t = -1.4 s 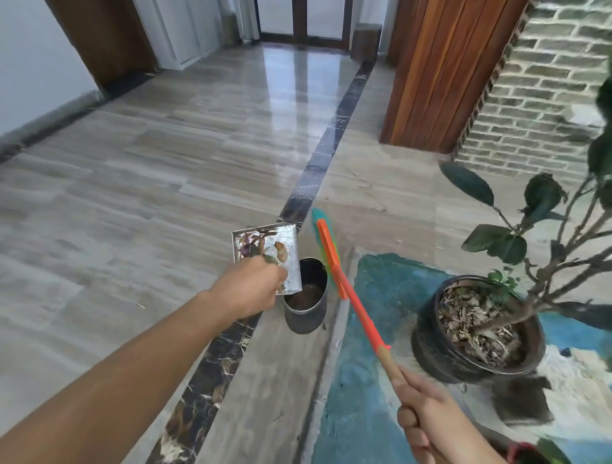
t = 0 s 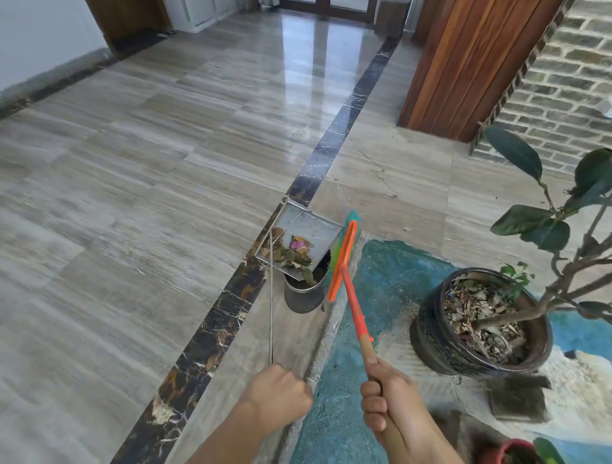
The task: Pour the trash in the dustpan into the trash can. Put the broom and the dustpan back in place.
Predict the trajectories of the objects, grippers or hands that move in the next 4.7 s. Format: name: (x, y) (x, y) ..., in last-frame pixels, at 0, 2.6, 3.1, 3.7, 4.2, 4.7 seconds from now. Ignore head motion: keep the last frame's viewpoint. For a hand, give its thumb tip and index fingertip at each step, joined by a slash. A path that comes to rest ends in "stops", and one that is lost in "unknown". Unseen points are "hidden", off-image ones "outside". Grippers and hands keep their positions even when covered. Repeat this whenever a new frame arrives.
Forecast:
long-handled metal dustpan: (296, 243) (293, 190) hidden hidden hidden hidden
orange broom with wooden handle: (360, 320) (473, 285) hidden hidden hidden hidden
left hand: (259, 429)/(269, 419) (297, 270)/(300, 265) unknown
right hand: (364, 364)/(362, 357) (458, 314)/(455, 323) unknown

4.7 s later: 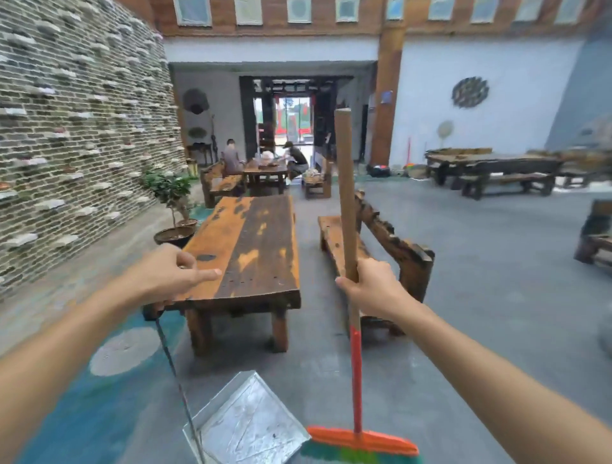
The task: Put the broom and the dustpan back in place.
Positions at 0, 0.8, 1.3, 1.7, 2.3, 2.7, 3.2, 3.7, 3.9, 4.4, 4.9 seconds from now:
long-handled metal dustpan: (247, 423) (438, 290) (486, 253) (518, 228) (505, 204) (499, 205) (481, 199) (433, 209) (426, 213) (410, 228) (407, 231)
orange broom with wooden handle: (353, 301) (538, 261) (588, 234) (597, 207) (559, 183) (536, 185) (499, 188) (446, 202) (437, 207) (418, 219) (405, 226)
left hand: (226, 269)/(187, 286) (469, 209)/(447, 213) (511, 203)/(493, 202) (522, 182)/(508, 181) (516, 172)/(505, 171) (496, 179)/(488, 178) (470, 184)/(465, 183) (430, 202)/(428, 204) (424, 208)/(421, 211) (406, 225)/(404, 227) (404, 227)/(402, 228)
right hand: (338, 276)/(350, 282) (540, 240)/(545, 249) (583, 218)/(591, 225) (592, 191)/(604, 197) (553, 175)/(563, 177) (529, 180)/(541, 182) (492, 186)/(501, 187) (442, 203)/(448, 202) (432, 207)/(438, 208) (412, 219)/(417, 219) (404, 226)/(404, 225)

